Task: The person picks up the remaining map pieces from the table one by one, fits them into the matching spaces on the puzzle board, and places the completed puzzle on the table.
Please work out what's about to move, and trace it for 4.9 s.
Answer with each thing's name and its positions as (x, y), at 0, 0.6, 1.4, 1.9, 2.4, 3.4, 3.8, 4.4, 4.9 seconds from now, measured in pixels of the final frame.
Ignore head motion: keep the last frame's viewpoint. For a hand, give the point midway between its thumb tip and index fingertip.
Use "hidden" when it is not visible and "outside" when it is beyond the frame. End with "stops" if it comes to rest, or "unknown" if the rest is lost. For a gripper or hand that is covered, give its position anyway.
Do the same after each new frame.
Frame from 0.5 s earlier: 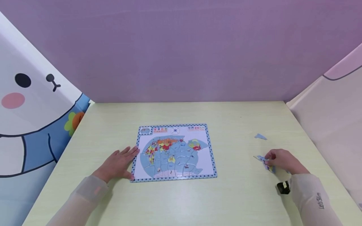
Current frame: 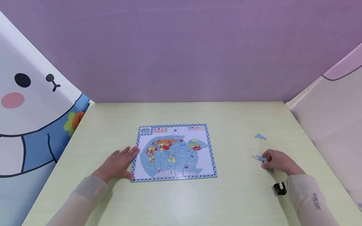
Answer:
blue and yellow South America puzzle piece: (265, 162) (264, 163) (251, 159) (237, 157) (225, 157) (209, 159) (209, 159) (207, 160) (205, 161)
right hand: (262, 163) (260, 163) (251, 155) (239, 153) (227, 154) (208, 155) (206, 155) (205, 157) (205, 158)

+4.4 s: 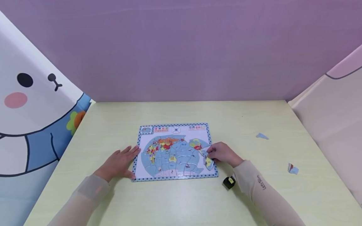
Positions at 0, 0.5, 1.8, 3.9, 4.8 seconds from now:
right hand: (206, 156) (206, 158) (205, 154) (210, 149) (205, 147)

